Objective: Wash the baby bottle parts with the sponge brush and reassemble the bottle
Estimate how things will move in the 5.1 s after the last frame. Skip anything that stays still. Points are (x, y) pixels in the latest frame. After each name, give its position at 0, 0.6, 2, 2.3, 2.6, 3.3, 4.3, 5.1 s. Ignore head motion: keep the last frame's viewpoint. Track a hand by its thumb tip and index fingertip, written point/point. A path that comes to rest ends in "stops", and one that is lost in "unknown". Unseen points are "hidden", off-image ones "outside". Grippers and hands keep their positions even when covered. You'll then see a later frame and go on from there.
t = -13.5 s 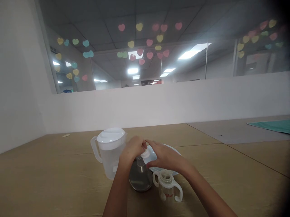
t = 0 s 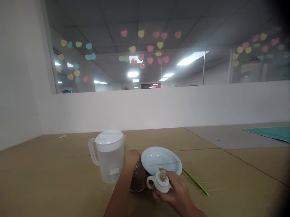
clear baby bottle with white handles: (159, 188) (159, 189) (159, 191) (159, 191) (161, 192) (165, 195) (167, 195) (163, 192)
white screw collar ring: (162, 180) (162, 181) (162, 181) (163, 183) (164, 181) (171, 181) (174, 179) (165, 180)
clear dome bottle cap: hidden (162, 166) (161, 172) (161, 173) (164, 170) (171, 171) (172, 168) (164, 148)
left hand: (137, 162)/(141, 158) (162, 174)/(168, 160) (159, 185)/(164, 167) (160, 185)/(165, 168) (162, 181)/(166, 165) (169, 180)/(176, 166) (172, 178)/(178, 159) (162, 154)/(170, 142)
right hand: (158, 189)/(159, 171) (158, 190)/(159, 171) (158, 181)/(161, 166) (157, 184)/(161, 166) (157, 181)/(166, 160) (162, 180)/(171, 162) (164, 177)/(173, 163) (160, 185)/(166, 164)

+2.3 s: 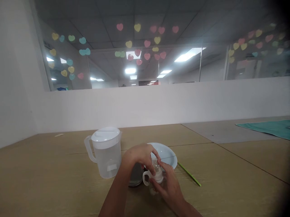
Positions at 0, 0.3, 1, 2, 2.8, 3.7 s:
clear baby bottle with white handles: (155, 184) (156, 185) (161, 187) (162, 187) (158, 184) (158, 185)
white screw collar ring: (158, 176) (160, 175) (166, 174) (168, 172) (160, 173) (159, 176)
clear dome bottle cap: (157, 167) (159, 164) (166, 165) (167, 162) (159, 143) hidden
left hand: (155, 178)/(161, 162) (157, 174)/(161, 160) (164, 173)/(171, 159) (167, 171)/(173, 153) (157, 149)/(166, 137) unknown
right hand: (152, 177)/(157, 161) (152, 175)/(162, 155) (157, 173)/(167, 157) (159, 171)/(168, 157) (155, 178)/(162, 159) (156, 182)/(159, 164)

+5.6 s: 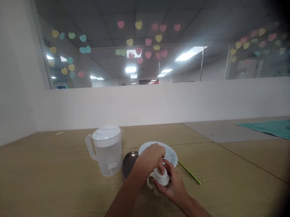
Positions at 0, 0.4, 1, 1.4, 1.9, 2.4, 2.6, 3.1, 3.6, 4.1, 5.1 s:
white screw collar ring: (161, 175) (165, 176) (161, 171) (159, 164) (160, 152) (159, 144) (160, 141) (158, 141) (161, 141) (156, 134) (149, 134)
clear silicone nipple: (161, 169) hidden hidden hidden (161, 147) (159, 138) (160, 135) (158, 136) (162, 135) (156, 129) (149, 129)
weighted bottle straw: hidden hidden hidden hidden (158, 162) (157, 155) (159, 156) (156, 155) (162, 154) (158, 154) (158, 159)
right hand: (156, 178)/(161, 160) (157, 177)/(162, 157) (156, 176)/(161, 158) (156, 175)/(161, 157) (156, 175)/(161, 158) (155, 175)/(160, 158) (154, 177)/(159, 159) (153, 179)/(158, 161) (157, 175)/(156, 159) (166, 173)/(161, 164) (164, 159)/(164, 160)

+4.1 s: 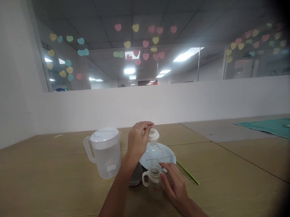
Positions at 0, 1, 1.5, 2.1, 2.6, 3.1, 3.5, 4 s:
clear baby bottle with white handles: (154, 182) (157, 188) stops
white screw collar ring: (153, 135) (146, 135) (147, 137) (173, 167) (175, 167) (178, 171) (178, 168) (170, 159)
clear silicone nipple: (152, 130) (146, 130) (147, 132) (175, 160) (176, 160) (179, 165) (165, 161) (153, 158)
left hand: (149, 126)/(153, 125) (143, 125)/(148, 124) (145, 127)/(150, 127) (176, 154)/(181, 154) (179, 162)/(186, 159) (181, 169)/(184, 170) (178, 152)/(179, 157) (151, 162)/(153, 153)
right hand: (163, 173)/(159, 164) (162, 160)/(162, 161) (163, 160)/(160, 165) (168, 167)/(170, 154) (167, 164)/(169, 154) (170, 167)/(172, 159) (169, 167)/(173, 159) (164, 159)/(168, 156)

